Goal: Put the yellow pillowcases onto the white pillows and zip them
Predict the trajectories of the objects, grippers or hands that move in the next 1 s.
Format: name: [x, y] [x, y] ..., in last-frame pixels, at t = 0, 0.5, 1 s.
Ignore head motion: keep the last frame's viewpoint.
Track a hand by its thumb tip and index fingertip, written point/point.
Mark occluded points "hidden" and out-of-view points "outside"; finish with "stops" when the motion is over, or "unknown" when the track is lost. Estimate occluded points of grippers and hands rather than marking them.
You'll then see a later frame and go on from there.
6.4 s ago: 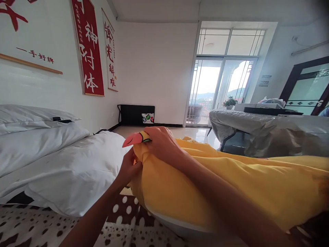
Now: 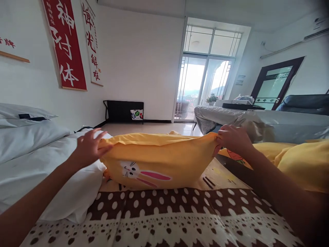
left hand: [111, 145]/[108, 137] [115, 151]/[117, 151] [124, 153]/[131, 146]
right hand: [217, 137]/[219, 139] [215, 147]/[214, 148] [202, 156]/[195, 150]

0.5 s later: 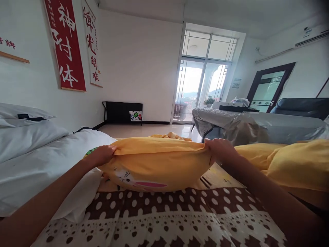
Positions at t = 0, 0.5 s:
left hand: [114, 151]/[116, 152] [123, 153]/[130, 146]
right hand: [210, 148]/[209, 149] [198, 156]/[191, 150]

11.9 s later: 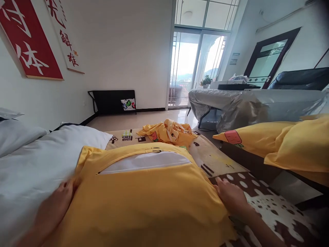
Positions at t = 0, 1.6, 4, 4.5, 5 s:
yellow rabbit-print pillowcase: [144, 196] [144, 169] [147, 177] [148, 172] [149, 171]
white pillow: [144, 162] [131, 172] hidden hidden [125, 178]
left hand: [76, 188]/[81, 184] [183, 172]/[181, 176] unknown
right hand: [214, 183]/[214, 185] [183, 166]/[181, 169] [194, 151]/[189, 146] [190, 151]/[187, 148] [193, 153]/[187, 144]

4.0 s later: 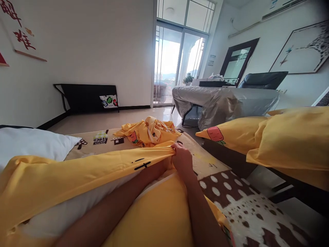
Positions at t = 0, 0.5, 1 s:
yellow rabbit-print pillowcase: [113, 199] [113, 192] [116, 190]

